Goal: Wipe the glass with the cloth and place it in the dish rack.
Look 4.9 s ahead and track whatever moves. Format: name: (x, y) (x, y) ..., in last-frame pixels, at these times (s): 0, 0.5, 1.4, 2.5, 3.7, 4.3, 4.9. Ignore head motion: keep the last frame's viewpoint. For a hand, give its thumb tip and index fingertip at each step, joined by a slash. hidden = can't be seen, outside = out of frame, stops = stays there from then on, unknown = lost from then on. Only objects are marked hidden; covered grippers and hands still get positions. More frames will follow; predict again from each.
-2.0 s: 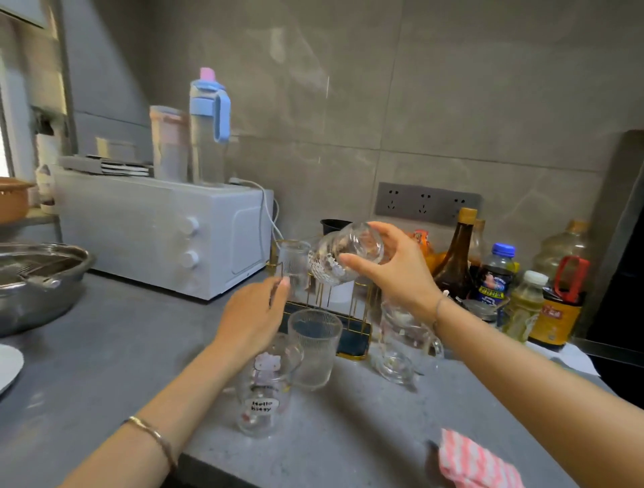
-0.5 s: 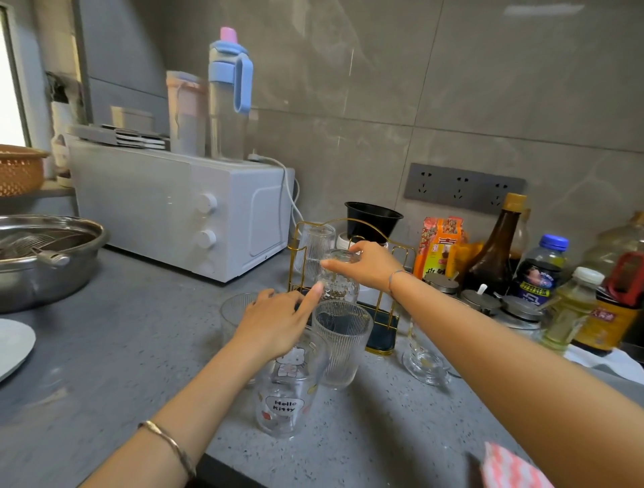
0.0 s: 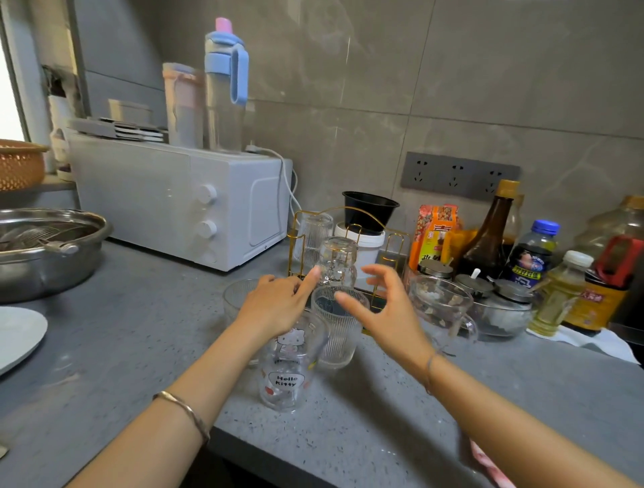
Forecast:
clear ribbed glass: (338, 326) (348, 335) (478, 373) (484, 404) (519, 376) (516, 357) (514, 362)
pink and white striped cloth: (490, 466) (490, 466) (490, 466) (571, 389) (578, 381) (555, 466) (599, 381)
left hand: (319, 270)/(299, 308) (320, 268)/(298, 306) (525, 409)/(454, 325) (511, 411)/(470, 376) (516, 346)/(529, 333) (511, 344)/(519, 334) (522, 337)/(554, 338)
right hand: (335, 295)/(358, 267) (331, 322)/(365, 284) (523, 360)/(503, 318) (618, 371)/(609, 377) (593, 344)/(577, 264) (563, 428)/(548, 336) (619, 378)/(603, 302)

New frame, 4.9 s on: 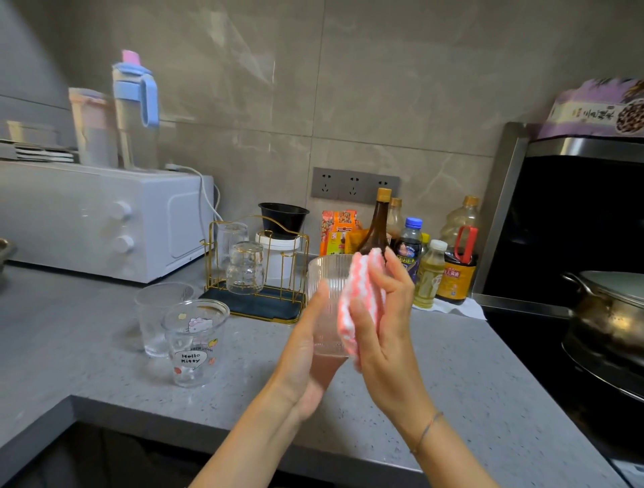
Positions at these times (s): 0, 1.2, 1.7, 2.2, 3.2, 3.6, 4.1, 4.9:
clear ribbed glass: (333, 305) (331, 284) (337, 302) (332, 290) (334, 306) (329, 289) (333, 293) (325, 279)
pink and white striped cloth: (359, 302) (334, 323) (354, 272) (344, 300) (351, 275) (340, 310) (349, 278) (326, 319)
left hand: (330, 286)/(363, 288) (325, 268)/(359, 278) (327, 277)/(358, 279) (333, 269)/(353, 268) (323, 276)/(358, 284) (320, 262)/(359, 271) (328, 263)/(363, 270) (313, 250)/(359, 270)
right hand: (358, 295)/(365, 256) (333, 331)/(337, 277) (358, 270)/(362, 226) (345, 304)/(349, 254) (356, 270)/(355, 227) (344, 309)/(348, 258) (352, 282)/(355, 234) (329, 322)/(330, 272)

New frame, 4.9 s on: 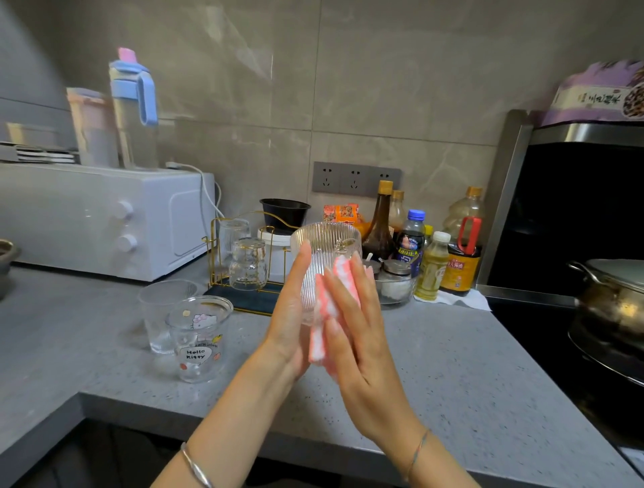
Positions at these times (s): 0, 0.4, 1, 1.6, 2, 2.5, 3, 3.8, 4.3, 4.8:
clear ribbed glass: (327, 273) (343, 294) (330, 280) (331, 285) (330, 286) (331, 279) (338, 293) (334, 295) (330, 273) (345, 300)
pink and white striped cloth: (328, 312) (369, 267) (330, 309) (342, 290) (335, 296) (331, 312) (357, 274) (349, 286) (334, 319) (357, 286)
left hand: (314, 244)/(362, 263) (327, 261)/(364, 271) (316, 250)/(361, 264) (326, 258)/(363, 266) (321, 258)/(362, 266) (319, 258)/(365, 271) (329, 269)/(363, 279) (325, 262)/(361, 273) (304, 249)/(364, 258) (343, 270)/(378, 283)
right hand: (331, 315)/(331, 265) (374, 252)/(372, 212) (334, 310)/(336, 262) (349, 283)/(354, 236) (337, 289)/(329, 244) (337, 305)/(338, 259) (365, 259)/(368, 217) (356, 276)/(359, 229) (344, 307)/(351, 257) (360, 272)/(356, 230)

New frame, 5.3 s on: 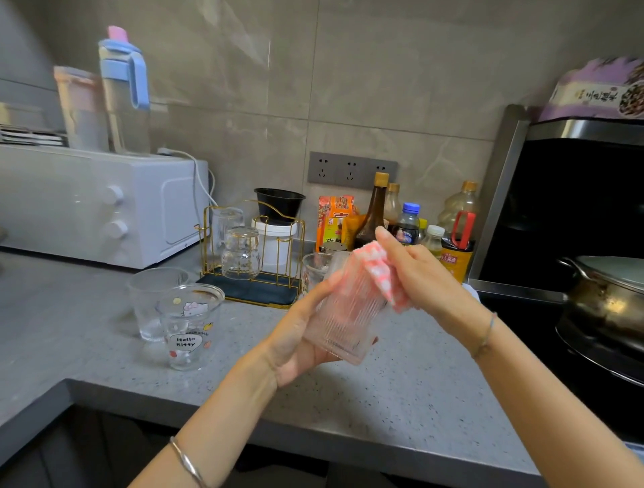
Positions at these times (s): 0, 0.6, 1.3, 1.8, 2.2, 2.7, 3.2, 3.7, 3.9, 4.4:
clear ribbed glass: (349, 310) (354, 313) (356, 312) (352, 318) (359, 314) (359, 312) (368, 318) (357, 321) stops
pink and white striped cloth: (381, 274) (377, 309) (371, 316) (365, 325) (371, 310) (363, 321) (377, 317) (366, 323) (372, 331) (370, 323)
left hand: (349, 288)/(368, 293) (322, 271)/(356, 299) (327, 271)/(346, 280) (324, 280)/(329, 284) (347, 295)/(346, 273) (337, 272)/(340, 287) (351, 306)/(348, 267) (344, 280)/(340, 287) (353, 303)/(342, 283) (345, 280)/(335, 280)
right hand: (376, 229)/(371, 285) (357, 310)/(351, 316) (342, 339)/(332, 315) (335, 340)/(335, 317) (346, 337)/(337, 312) (331, 350)/(329, 325) (354, 332)/(347, 305) (337, 353)/(328, 317) (352, 338)/(339, 326) (342, 341)/(332, 306)

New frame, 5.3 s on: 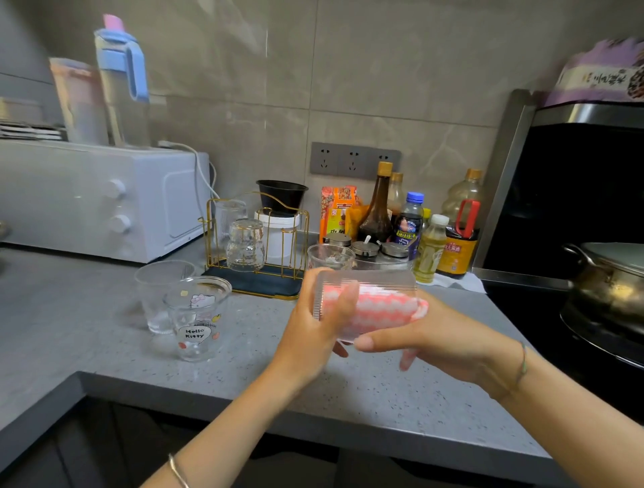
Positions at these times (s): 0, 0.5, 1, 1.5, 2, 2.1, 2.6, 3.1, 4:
clear ribbed glass: (365, 306) (372, 303) (371, 317) (367, 332) (354, 311) (352, 300) (342, 252) (339, 254) (357, 300)
pink and white striped cloth: (376, 311) (383, 300) (381, 319) (379, 324) (408, 260) (403, 253) (367, 240) (379, 236) (406, 239)
left hand: (362, 286)/(349, 270) (346, 276)/(348, 259) (364, 316)/(346, 272) (364, 287)/(393, 331) (352, 279)/(365, 298) (347, 264)/(372, 288) (318, 212)/(380, 238) (327, 216)/(377, 236) (352, 282)/(366, 279)
right hand: (353, 345)/(338, 307) (366, 317)/(348, 289) (382, 313)/(346, 306) (371, 330)/(353, 322) (417, 238)/(392, 250) (414, 233)/(384, 222) (346, 290)/(342, 241) (356, 264)/(353, 212) (407, 200)/(376, 212)

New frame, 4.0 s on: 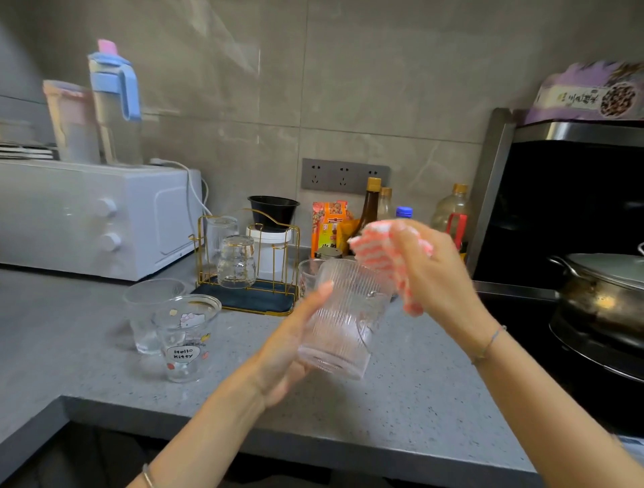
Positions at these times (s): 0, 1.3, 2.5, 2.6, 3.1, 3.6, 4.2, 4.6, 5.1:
clear ribbed glass: (344, 318) (348, 304) (354, 299) (352, 301) (354, 300) (346, 298) (345, 304) (357, 295) (354, 297)
pink and white striped cloth: (390, 257) (393, 296) (392, 293) (390, 289) (391, 292) (389, 293) (385, 299) (390, 292) (393, 296)
left hand: (337, 301)/(354, 296) (345, 318)/(370, 299) (376, 308)/(367, 280) (368, 307)/(365, 292) (377, 315)/(369, 283) (338, 294)/(373, 298) (343, 291)/(381, 305) (388, 313)/(364, 272) (344, 289)/(380, 299)
right hand: (391, 220)/(361, 231) (391, 238)/(388, 289) (394, 228)/(388, 280) (393, 230)/(383, 283) (390, 231)/(387, 285) (389, 230)/(382, 278) (387, 239)/(388, 288) (398, 228)/(390, 278) (401, 229)/(394, 283)

